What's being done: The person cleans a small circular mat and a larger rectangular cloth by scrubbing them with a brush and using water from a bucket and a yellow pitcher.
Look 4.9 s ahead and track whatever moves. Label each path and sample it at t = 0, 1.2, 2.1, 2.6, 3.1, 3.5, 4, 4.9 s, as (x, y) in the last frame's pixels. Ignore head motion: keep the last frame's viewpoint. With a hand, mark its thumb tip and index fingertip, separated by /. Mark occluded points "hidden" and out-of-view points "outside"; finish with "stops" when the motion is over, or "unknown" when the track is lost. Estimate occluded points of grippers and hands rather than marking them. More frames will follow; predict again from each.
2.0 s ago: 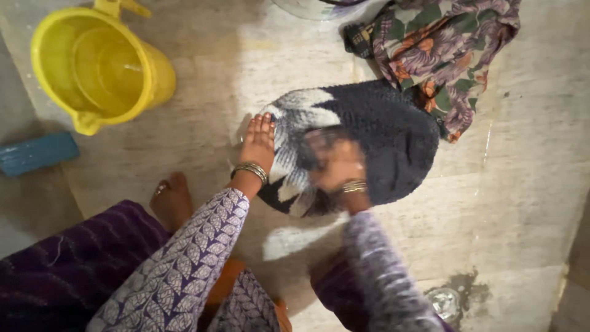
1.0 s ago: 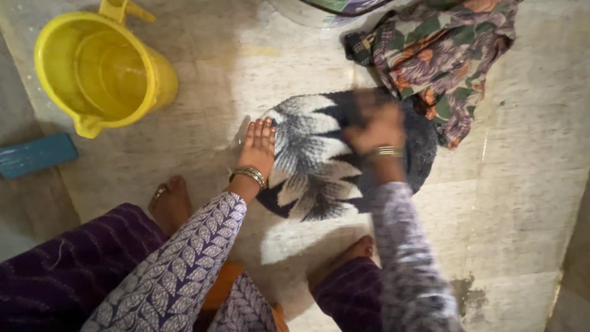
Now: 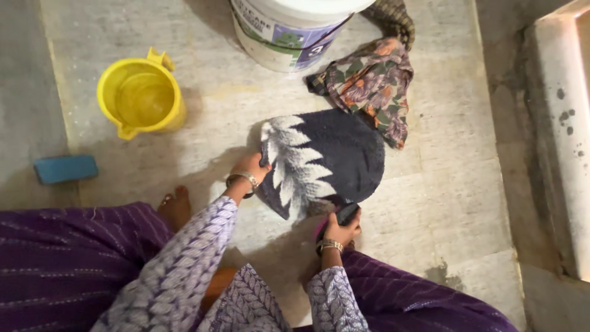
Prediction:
dark oval mat with white leaf pattern: (320, 161) (274, 142) (276, 144) (277, 150) stops
black scrub brush with pink bristles: (343, 218) (297, 181) (264, 136) (314, 122) (340, 142) (309, 177) (316, 165) (294, 148)
left hand: (271, 167)/(260, 162) (274, 188)/(237, 155) (275, 190)/(238, 158) (274, 195)/(243, 159) (274, 195)/(247, 153) (273, 194)/(244, 155) stops
right hand: (331, 214)/(362, 208) (303, 196)/(302, 177) (264, 160)/(257, 131) (299, 130)/(333, 129) (325, 152)/(350, 133) (304, 194)/(324, 168) (321, 172)/(327, 152) (297, 174)/(300, 155)

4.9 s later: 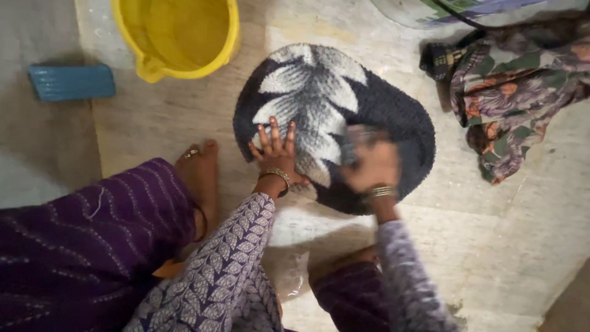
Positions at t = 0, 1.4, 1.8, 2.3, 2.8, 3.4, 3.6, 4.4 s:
dark oval mat with white leaf pattern: (334, 129) (331, 123) (330, 131) (341, 132) (487, 180) (540, 187) stops
black scrub brush with pink bristles: (360, 144) (349, 76) (406, 229) (417, 265) stops
floral rectangular cloth: (512, 92) (512, 92) (512, 92) (512, 92) (512, 92) (512, 92) (542, 78) (389, 135)
left hand: (307, 185)/(290, 123) (308, 181)/(289, 118) (307, 185)/(291, 119) (289, 176)/(290, 137) (291, 184)/(289, 153) (298, 151)/(308, 132) (302, 148)/(311, 129) (255, 122)/(242, 111)
right hand: (347, 173)/(360, 149) (333, 99)/(361, 64) (392, 218)/(424, 225) (396, 183)/(419, 191) outside (496, 148)/(497, 147) (485, 91)/(480, 96) (340, 172)/(338, 166)

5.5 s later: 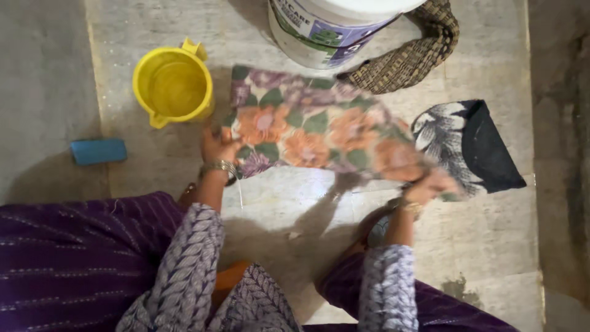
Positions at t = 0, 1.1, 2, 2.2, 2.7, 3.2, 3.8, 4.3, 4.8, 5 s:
black scrub brush with pink bristles: (380, 231) (380, 231) (380, 231) (380, 231) (380, 231) (380, 231) (415, 250) (399, 182) (390, 151) (318, 145)
floral rectangular cloth: (327, 129) (328, 136) (318, 142) (321, 145) (316, 145) (370, 122) (321, 150) (320, 149) (326, 142) (325, 148)
left hand: (246, 138)/(216, 116) (266, 111)/(261, 107) (234, 161)/(208, 155) (239, 157)/(224, 154) (241, 133)/(227, 133) (222, 46)/(176, 22) (245, 182)/(223, 153) (263, 182)/(242, 151) (266, 177)/(244, 147) (267, 179)/(244, 147)
right hand: (449, 171)/(442, 174) (448, 145)/(445, 151) (404, 210)/(432, 205) (400, 193)/(409, 193) (405, 193)/(415, 191) (547, 170)/(567, 169) (407, 231)/(423, 242) (331, 176)/(358, 169) (358, 179)/(371, 172) (296, 171)/(318, 155)

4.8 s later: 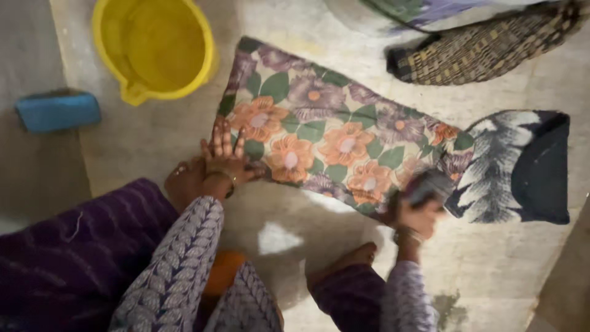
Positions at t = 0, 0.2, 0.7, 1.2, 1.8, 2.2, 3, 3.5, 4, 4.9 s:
black scrub brush with pink bristles: (426, 190) (337, 156) (383, 248) (380, 257) (376, 270) (399, 223) (320, 160) (313, 147) (320, 124) (252, 82)
floral rectangular cloth: (341, 134) (339, 140) (335, 147) (335, 147) (335, 147) (335, 147) (340, 135) (344, 137) stops
yellow plastic pitcher: (153, 44) (153, 44) (153, 44) (344, 244) (298, 111) (133, 48) stops
left hand: (263, 172)/(242, 128) (264, 176)/(242, 130) (224, 123)/(193, 81) (365, 187)/(356, 172) (262, 86)/(252, 84) (201, 114)/(189, 84) (240, 137)/(245, 121) (237, 138)/(244, 124) (239, 138)/(246, 121) (240, 140)/(243, 124)
right hand: (370, 194)/(387, 189) (301, 171)/(331, 158) (367, 203)/(388, 203) (380, 221)/(374, 208) (358, 200)/(359, 184) (358, 204)/(393, 191) (303, 171)/(324, 163) (303, 172)/(319, 156) (317, 149)/(338, 129) (265, 121)/(268, 78)

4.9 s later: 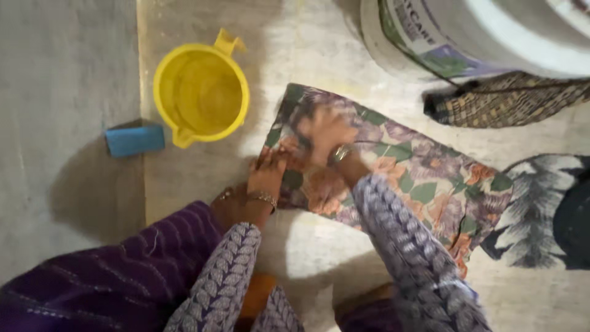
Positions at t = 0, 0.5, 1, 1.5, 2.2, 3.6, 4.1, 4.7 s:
black scrub brush with pink bristles: (309, 123) (421, 149) (359, 225) (394, 255) stops
floral rectangular cloth: (380, 171) (377, 163) (367, 173) (375, 175) (375, 175) (369, 177) (369, 179) (373, 182)
blue soap bar: (135, 140) (135, 140) (135, 140) (135, 140) (237, 175) (409, 197) (405, 195) (207, 162)
left hand: (280, 163)/(284, 148) (276, 165)/(283, 152) (274, 167)/(278, 149) (165, 122)/(150, 140) (242, 164)/(225, 171) (265, 198)/(264, 159) (275, 200)/(266, 159) (215, 142)/(193, 132)
right hand: (308, 149)/(315, 109) (399, 159)/(429, 146) (336, 230)/(366, 211) (338, 212)/(363, 193) (327, 213)/(340, 201) (402, 193)/(417, 185) (407, 197)/(420, 180) (361, 202)/(368, 190)

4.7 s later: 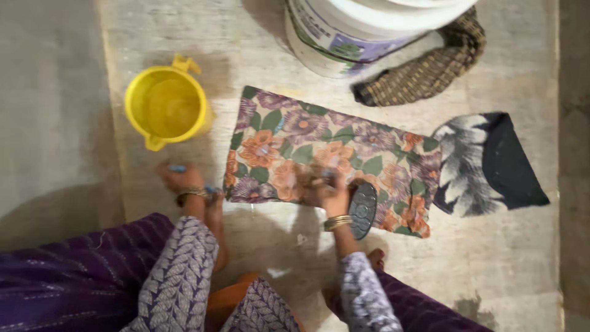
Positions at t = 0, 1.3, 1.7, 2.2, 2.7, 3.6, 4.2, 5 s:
black scrub brush with pink bristles: (362, 210) (357, 189) (307, 159) (303, 154) (304, 153) (355, 181) (403, 175) (355, 209)
floral rectangular cloth: (332, 161) (336, 158) (333, 152) (333, 152) (333, 152) (335, 161) (342, 159) (348, 174)
yellow plastic pitcher: (168, 104) (168, 104) (168, 104) (168, 104) (168, 104) (168, 104) (168, 104) (197, 121)
blue soap bar: (187, 177) (147, 183) (147, 183) (142, 173) (114, 169) (127, 173) stops
left hand: (192, 162)/(171, 156) (288, 182)/(279, 151) (265, 175)/(244, 153) (155, 183)/(133, 179) (145, 153)/(143, 149) (286, 202)/(273, 165) (286, 203)/(276, 162) (232, 141)/(224, 137)
right hand: (326, 180)/(330, 170) (346, 189)/(377, 173) (295, 172)/(311, 145) (300, 163)/(315, 136) (301, 166)/(315, 138) (347, 196)/(365, 173) (376, 179)/(404, 168) (339, 203)/(365, 183)

